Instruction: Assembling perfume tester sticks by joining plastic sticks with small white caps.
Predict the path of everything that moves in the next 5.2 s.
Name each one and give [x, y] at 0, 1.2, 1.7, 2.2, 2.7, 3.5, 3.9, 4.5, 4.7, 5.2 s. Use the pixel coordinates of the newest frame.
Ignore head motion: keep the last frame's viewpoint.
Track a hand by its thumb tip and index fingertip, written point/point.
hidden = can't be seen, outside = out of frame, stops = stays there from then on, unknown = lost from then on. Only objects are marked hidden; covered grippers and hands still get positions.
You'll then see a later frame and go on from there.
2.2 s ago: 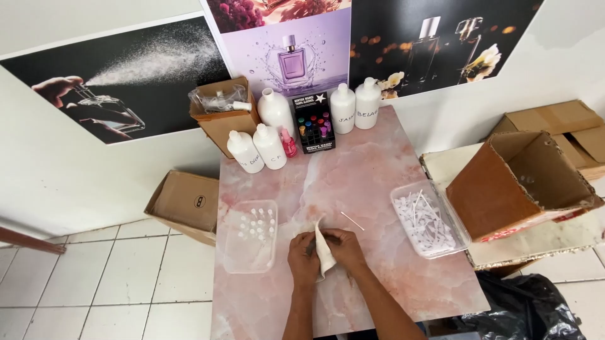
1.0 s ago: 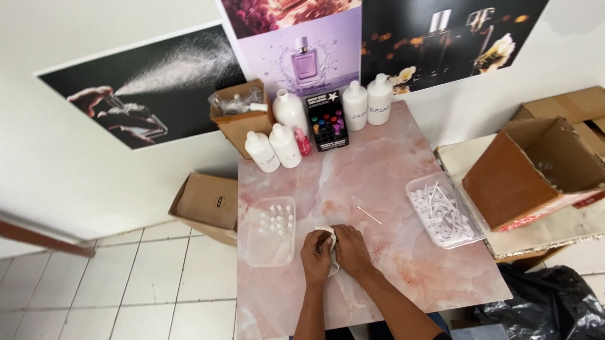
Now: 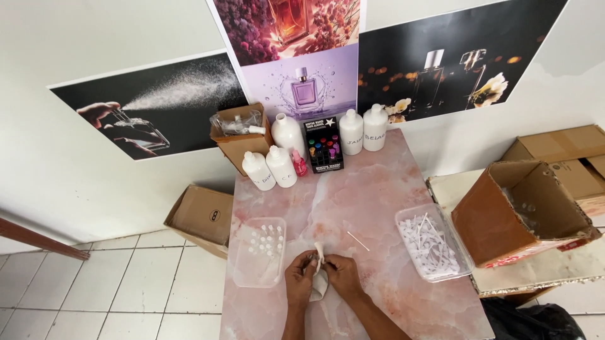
cream cloth: [320, 272] [321, 265] [326, 266] [327, 262] [327, 268] [330, 270] [329, 273] [329, 260] [326, 258] [344, 264]
small clear vial: [310, 265] [312, 269] [314, 266] [317, 262] [315, 270] [314, 269] [308, 266] [305, 261] [309, 261] [328, 254]
left hand: [315, 261]/[315, 251] [315, 270]/[318, 255] [317, 265]/[323, 251] [314, 263]/[313, 252] [318, 266]/[320, 254] [318, 263]/[317, 254] [313, 262]/[309, 253] [310, 260]/[302, 253] [314, 260]/[307, 252] [333, 258]/[327, 248]
right hand: [321, 263]/[318, 268] [319, 258]/[316, 257] [326, 251]/[327, 260] [328, 251]/[332, 263] [323, 260]/[323, 259] [330, 256]/[329, 262] [325, 257]/[332, 247] [318, 274]/[329, 253] [329, 262]/[329, 257] [356, 251]/[348, 245]

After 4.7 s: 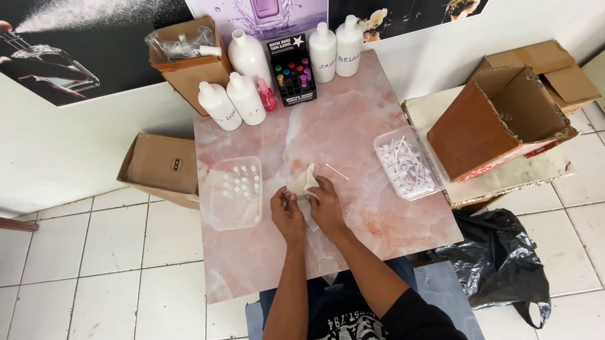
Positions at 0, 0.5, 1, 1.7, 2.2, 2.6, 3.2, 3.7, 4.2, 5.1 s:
cream cloth: [304, 192] [322, 196] [325, 197] [320, 195] [325, 194] [318, 191] [317, 198] [311, 200] [315, 202] [319, 204]
small clear vial: [287, 196] [307, 187] [316, 187] [307, 194] [308, 194] [311, 194] [306, 196] [302, 198] [299, 201] [305, 197]
left hand: [292, 195]/[284, 188] [311, 190]/[305, 181] [322, 190]/[318, 181] [308, 193]/[305, 184] [311, 192]/[308, 182] [310, 196]/[308, 185] [307, 197]/[304, 184] [304, 195]/[301, 190] [294, 192]/[298, 190] [312, 196]/[309, 187]
right hand: [308, 195]/[307, 190] [334, 181]/[325, 177] [318, 182]/[318, 183] [320, 185]/[316, 191] [350, 174]/[324, 176] [311, 194]/[313, 193] [314, 203]/[308, 191] [311, 196]/[307, 190] [324, 183]/[312, 191] [314, 189]/[313, 187]

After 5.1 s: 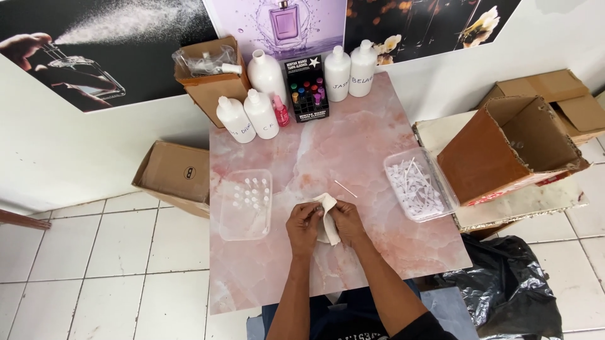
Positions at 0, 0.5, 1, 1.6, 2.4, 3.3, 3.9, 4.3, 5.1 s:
cream cloth: [328, 219] [322, 213] [314, 218] [323, 214] [317, 211] [305, 205] [309, 209] stops
small clear vial: [315, 212] [313, 209] [302, 216] [299, 221] [303, 212] [302, 206] stops
left hand: [321, 211]/[319, 202] [316, 212]/[313, 206] [305, 216]/[302, 211] [299, 220]/[297, 215] [302, 211]/[300, 203] [304, 208]/[298, 201] [305, 211]/[296, 200] [306, 212]/[296, 201] [335, 229]/[336, 225]
right hand: [323, 204]/[322, 202] [332, 198]/[323, 198] [319, 218]/[311, 217] [338, 218]/[339, 211] [327, 221]/[328, 215] [311, 212]/[306, 203] [313, 213]/[309, 207] [314, 212]/[310, 207] [340, 222]/[332, 219]

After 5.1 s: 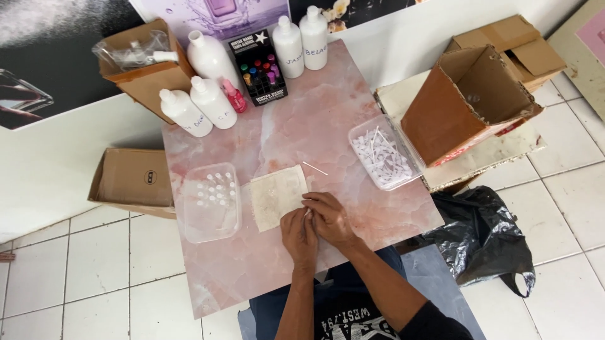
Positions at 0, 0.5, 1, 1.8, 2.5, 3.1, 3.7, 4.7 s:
small white cap with stick: hidden hidden hidden [341, 167] [266, 175] [284, 179] [292, 183] [283, 179]
left hand: [308, 213]/[308, 208] [380, 169]/[375, 157] [374, 166]/[371, 156] [343, 168]/[341, 159] [270, 196]/[257, 188] [283, 195]/[259, 187] [280, 187]/[269, 184] [277, 191]/[269, 186]
right hand: [311, 205]/[302, 204] [381, 156]/[379, 148] [377, 155]/[374, 149] [336, 166]/[341, 159] [263, 176]/[260, 171] [283, 178]/[284, 172] [291, 182]/[292, 177] [282, 179]/[282, 172]

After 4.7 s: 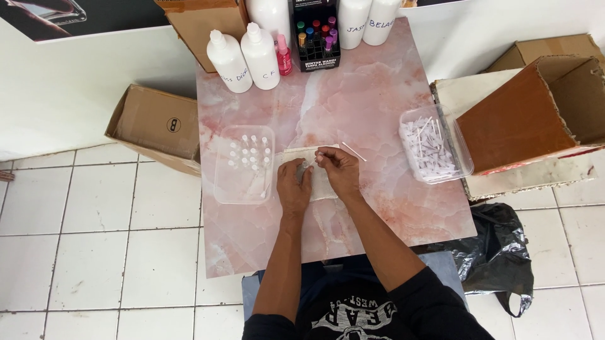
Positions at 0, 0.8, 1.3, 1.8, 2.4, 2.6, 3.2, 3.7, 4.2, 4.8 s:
small white cap with stick: [320, 156] [308, 162] [303, 163] stops
right hand: [318, 156]/[320, 148] [306, 162]/[305, 159] [307, 164]/[301, 162] [319, 160]/[312, 156] [304, 162]/[300, 162] [304, 163]/[302, 164] [303, 164]/[304, 166] stops

